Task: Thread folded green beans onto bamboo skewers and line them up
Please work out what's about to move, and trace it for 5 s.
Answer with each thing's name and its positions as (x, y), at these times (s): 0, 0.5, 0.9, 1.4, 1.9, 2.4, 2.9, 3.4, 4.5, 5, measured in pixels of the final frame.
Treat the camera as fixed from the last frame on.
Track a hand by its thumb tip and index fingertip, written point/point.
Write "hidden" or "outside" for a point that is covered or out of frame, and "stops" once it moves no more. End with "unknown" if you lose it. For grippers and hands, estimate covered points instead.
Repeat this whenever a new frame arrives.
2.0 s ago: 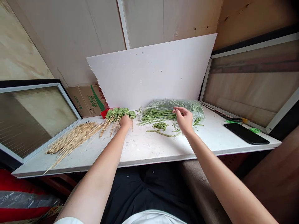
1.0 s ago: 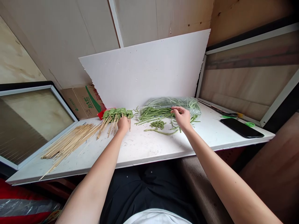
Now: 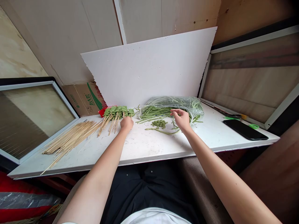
short curved green bean: (163, 132) (163, 132) (163, 132) (170, 128) stops
left hand: (132, 121)/(130, 123) (134, 121)/(131, 123) (126, 129)/(128, 130) (114, 137)/(117, 138) (117, 140)/(120, 140) stops
right hand: (174, 112)/(170, 111) (165, 125)/(166, 126) (167, 136)/(168, 135) (167, 116)/(169, 118) (166, 106)/(166, 107) (174, 108)/(171, 105) (176, 105)/(172, 101) (177, 108)/(175, 105) (177, 108)/(177, 104) unknown

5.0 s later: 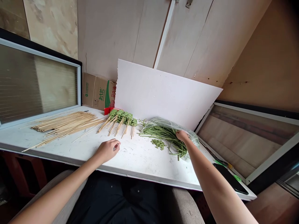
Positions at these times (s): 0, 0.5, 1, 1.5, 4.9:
left hand: (118, 145)/(120, 146) (118, 145)/(120, 147) (118, 145)/(120, 147) (120, 145)/(122, 146) (168, 123)/(167, 124)

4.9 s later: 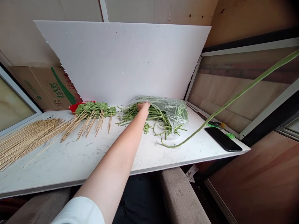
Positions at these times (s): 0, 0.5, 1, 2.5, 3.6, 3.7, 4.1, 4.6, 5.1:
long green bean: hidden hidden (124, 74) (30, 163) (18, 166) (18, 165) (23, 162) (26, 161) (23, 163)
left hand: (149, 101)/(148, 101) (155, 111)/(150, 115) (149, 94)/(146, 85) (104, 149)/(107, 138) (98, 152)/(104, 156) (100, 152)/(104, 157) (102, 147)/(105, 148) (103, 149)/(106, 150) (103, 150)/(107, 150)

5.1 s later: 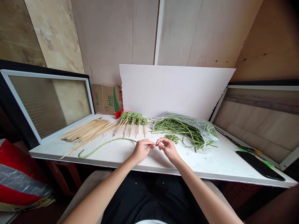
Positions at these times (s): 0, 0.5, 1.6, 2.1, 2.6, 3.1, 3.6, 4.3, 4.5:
left hand: (154, 145)/(156, 146) (151, 149)/(155, 148) (153, 148)/(152, 142) (151, 147)/(153, 147) (153, 147)/(155, 148) (151, 150)/(154, 154) (153, 156)/(154, 161) (151, 152)/(153, 149) (151, 152)/(152, 147)
right hand: (157, 143)/(157, 144) (177, 138)/(177, 138) (154, 153)/(152, 147) (158, 145)/(158, 144) (154, 146)/(154, 146) (156, 149)/(154, 150) (157, 156)/(154, 156) (157, 149)/(158, 148) (152, 154)/(152, 148)

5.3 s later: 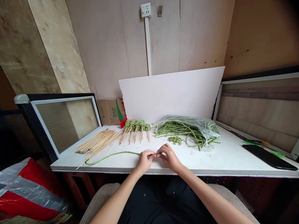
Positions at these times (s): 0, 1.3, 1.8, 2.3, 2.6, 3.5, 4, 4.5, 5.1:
long green bean: (116, 153) (118, 153) (117, 153) (118, 154) (118, 154) (124, 156) stops
left hand: (156, 154)/(157, 156) (157, 156)/(158, 157) (156, 154)/(156, 159) (155, 153)/(156, 151) (154, 153)/(155, 147) (156, 155)/(157, 156) (156, 157)/(156, 162) (155, 153)/(157, 159) (155, 157)/(154, 163)
right hand: (158, 153)/(157, 155) (159, 153)/(157, 156) (157, 153)/(157, 155) (162, 151)/(161, 152) (153, 161)/(152, 152) (157, 154)/(155, 155) stops

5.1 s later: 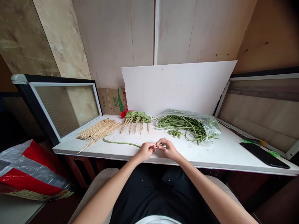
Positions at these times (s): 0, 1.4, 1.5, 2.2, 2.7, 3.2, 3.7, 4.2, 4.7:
left hand: (155, 147)/(154, 153) (155, 145)/(155, 141) (156, 145)/(155, 140) (154, 144)/(157, 145) (154, 145)/(156, 149) (156, 145)/(157, 145) (155, 145)/(157, 147) (153, 145)/(155, 145) (151, 145)/(156, 143)
right hand: (156, 146)/(157, 148) (156, 146)/(154, 143) (157, 143)/(155, 143) (158, 143)/(156, 144) (155, 144)/(156, 146) (158, 143)/(155, 144) (158, 144)/(156, 145) (163, 139)/(162, 140) (165, 141)/(162, 140)

